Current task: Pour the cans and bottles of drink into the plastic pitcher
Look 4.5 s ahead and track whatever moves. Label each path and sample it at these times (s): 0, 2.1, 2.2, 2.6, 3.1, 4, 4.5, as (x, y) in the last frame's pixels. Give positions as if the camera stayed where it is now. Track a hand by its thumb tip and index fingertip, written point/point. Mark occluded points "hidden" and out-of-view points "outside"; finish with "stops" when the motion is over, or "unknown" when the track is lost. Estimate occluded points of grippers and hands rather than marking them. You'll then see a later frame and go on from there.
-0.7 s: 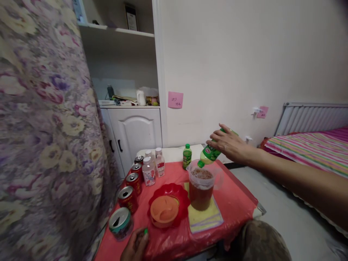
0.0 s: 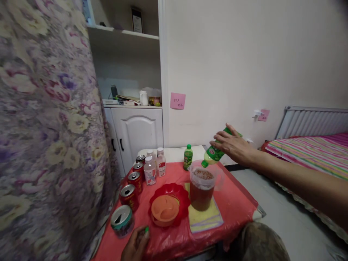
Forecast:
green plastic drink bottle: (217, 149) hidden hidden (205, 248) (205, 254) stops
small green bottle cap: (147, 230) (185, 224) (188, 223) (190, 227) (193, 230) (191, 229) (189, 231)
left hand: (147, 231)/(147, 228) (187, 228)/(184, 224) (192, 227)/(188, 224) (199, 230)/(194, 229) (198, 238)/(197, 220) (195, 232)/(192, 221) (196, 233)/(193, 226)

